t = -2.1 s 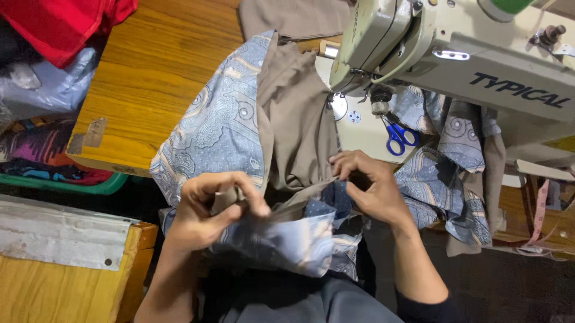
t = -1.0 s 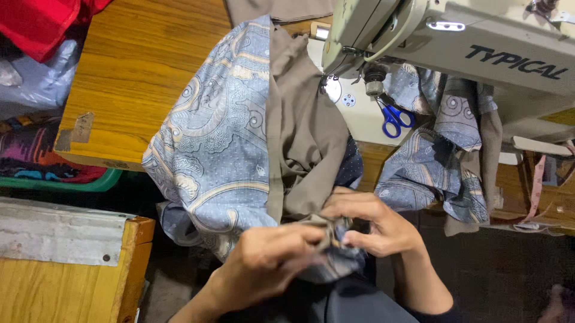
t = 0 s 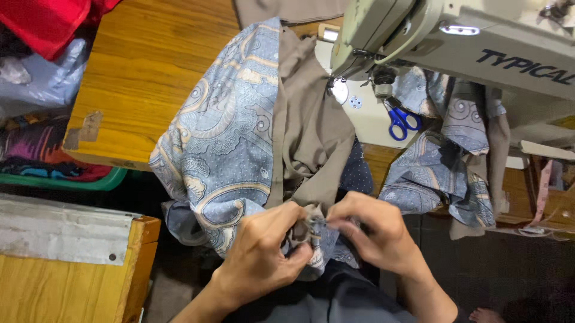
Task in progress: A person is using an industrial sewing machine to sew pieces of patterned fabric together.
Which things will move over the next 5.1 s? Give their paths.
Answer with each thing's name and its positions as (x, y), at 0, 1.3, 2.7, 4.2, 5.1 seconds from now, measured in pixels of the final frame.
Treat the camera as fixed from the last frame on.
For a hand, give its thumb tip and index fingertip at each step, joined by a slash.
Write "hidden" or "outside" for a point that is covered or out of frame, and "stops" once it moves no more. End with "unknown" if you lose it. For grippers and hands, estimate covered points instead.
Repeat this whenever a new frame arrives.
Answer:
blue paisley and taupe garment: (270, 153) (267, 166) (258, 171) (263, 165) (269, 187)
left hand: (304, 239)/(298, 231) (310, 254)/(287, 268) (263, 214)/(276, 196) (293, 244)/(277, 248) (303, 296)/(282, 285)
right hand: (334, 222)/(330, 222) (347, 201)/(342, 204) (335, 228)/(347, 228) (314, 219)/(319, 221) (375, 214)/(367, 213)

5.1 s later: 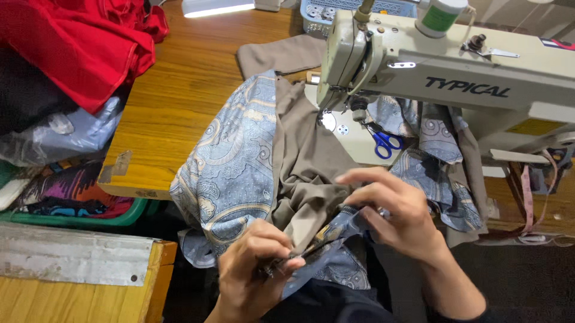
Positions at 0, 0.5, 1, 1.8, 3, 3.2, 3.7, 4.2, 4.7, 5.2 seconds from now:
blue paisley and taupe garment: (271, 184) (273, 180) (272, 178) (276, 170) (274, 165) (272, 160) stops
left hand: (301, 262)/(284, 257) (282, 261)/(270, 263) (265, 260)/(261, 264) (328, 222)/(324, 226) (325, 203)/(331, 175) (307, 180)/(312, 175) (314, 199)/(313, 192) (308, 198)/(317, 190) (312, 193)/(314, 193) (321, 195)/(326, 189)
right hand: (358, 203)/(351, 203) (349, 217)/(330, 219) (347, 192)/(343, 185) (355, 196)/(341, 194) (354, 189)/(346, 192) (328, 193)/(331, 198) (323, 201)/(324, 198) (325, 188)/(326, 183) (331, 188)/(328, 187) (332, 188)/(325, 184)

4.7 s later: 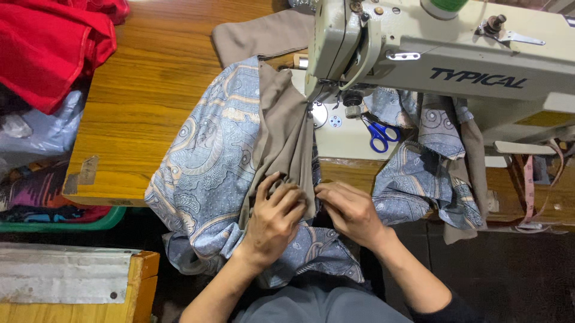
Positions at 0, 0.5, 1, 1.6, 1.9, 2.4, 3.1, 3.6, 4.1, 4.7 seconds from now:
blue paisley and taupe garment: (253, 169) (253, 168) (253, 167) (248, 164) (246, 163) (245, 163) (245, 161) stops
left hand: (301, 206)/(304, 206) (311, 208)/(316, 201) (309, 212)/(309, 187) (286, 208)/(316, 163) (288, 206)/(310, 159) (289, 202)/(309, 156) (289, 191)/(309, 149) (294, 180)/(312, 154) (284, 174)/(307, 147) (284, 174)/(307, 147)
right hand: (323, 198)/(319, 197) (324, 199)/(315, 195) (322, 199)/(316, 196) (321, 200)/(305, 196) (319, 194)/(304, 191) (319, 191)/(304, 189) (318, 186)/(305, 181) (318, 180)/(306, 176) (313, 175)/(301, 172) (311, 167)/(301, 165)

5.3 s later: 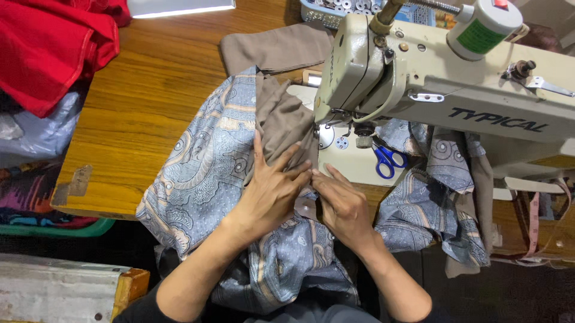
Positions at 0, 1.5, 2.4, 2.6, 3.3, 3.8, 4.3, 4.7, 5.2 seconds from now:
blue paisley and taupe garment: (246, 181) (245, 180) (243, 199) (243, 201) (234, 210) (240, 207) (240, 207) (244, 203) (249, 200)
left hand: (288, 189)/(313, 176) (301, 166)/(313, 157) (287, 246)/(267, 250) (307, 277)/(279, 248) (325, 295)/(306, 266) (281, 259)/(294, 259) (309, 274)/(298, 267) (303, 283)/(301, 277) (311, 267)/(317, 257)
right hand: (318, 187)/(310, 186) (320, 173)/(313, 171) (336, 191)/(325, 180) (340, 210)/(322, 200) (312, 286)/(291, 224) (338, 253)/(351, 234) (348, 244)/(348, 243) (353, 229)/(352, 229) (363, 223)/(349, 226)

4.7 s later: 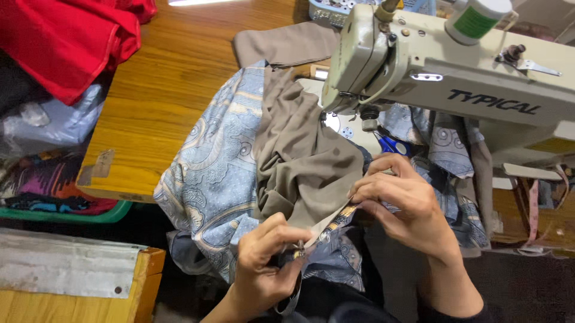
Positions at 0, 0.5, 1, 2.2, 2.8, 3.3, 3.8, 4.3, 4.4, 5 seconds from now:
left hand: (313, 247)/(311, 240) (319, 237)/(325, 225) (354, 204)/(338, 177) (290, 268)/(296, 252) (311, 193)/(335, 180) (322, 185)/(329, 180) (309, 177)/(322, 172) (312, 176)/(323, 171) (313, 177)/(325, 172) (321, 177)/(334, 169)
right hand: (358, 201)/(357, 201) (367, 196)/(354, 199) (366, 225)/(356, 223) (340, 247)/(328, 244) (340, 249)/(325, 246) (333, 248)/(323, 246) (339, 250)/(331, 251) (331, 244)/(319, 243) (329, 244)/(317, 240) (333, 239)/(325, 245)

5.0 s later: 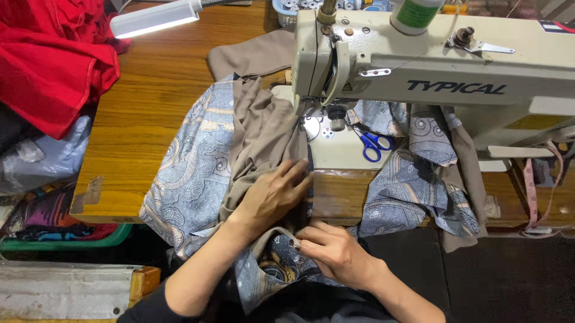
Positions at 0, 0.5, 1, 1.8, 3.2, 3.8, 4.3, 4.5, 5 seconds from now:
left hand: (298, 183)/(310, 174) (299, 186)/(308, 179) (285, 184)/(299, 179) (291, 188)/(293, 186) (291, 197)/(301, 175) (285, 190)/(302, 163) (283, 179)/(304, 156) (284, 175)/(304, 152) (282, 169)/(302, 142)
right hand: (310, 245)/(305, 251) (317, 241)/(298, 244) (320, 244)/(305, 248) (312, 244)/(305, 254) (308, 242)/(314, 252) (306, 235)/(309, 245) (301, 224)/(306, 234) (302, 222)/(298, 227) (303, 211)/(314, 220)

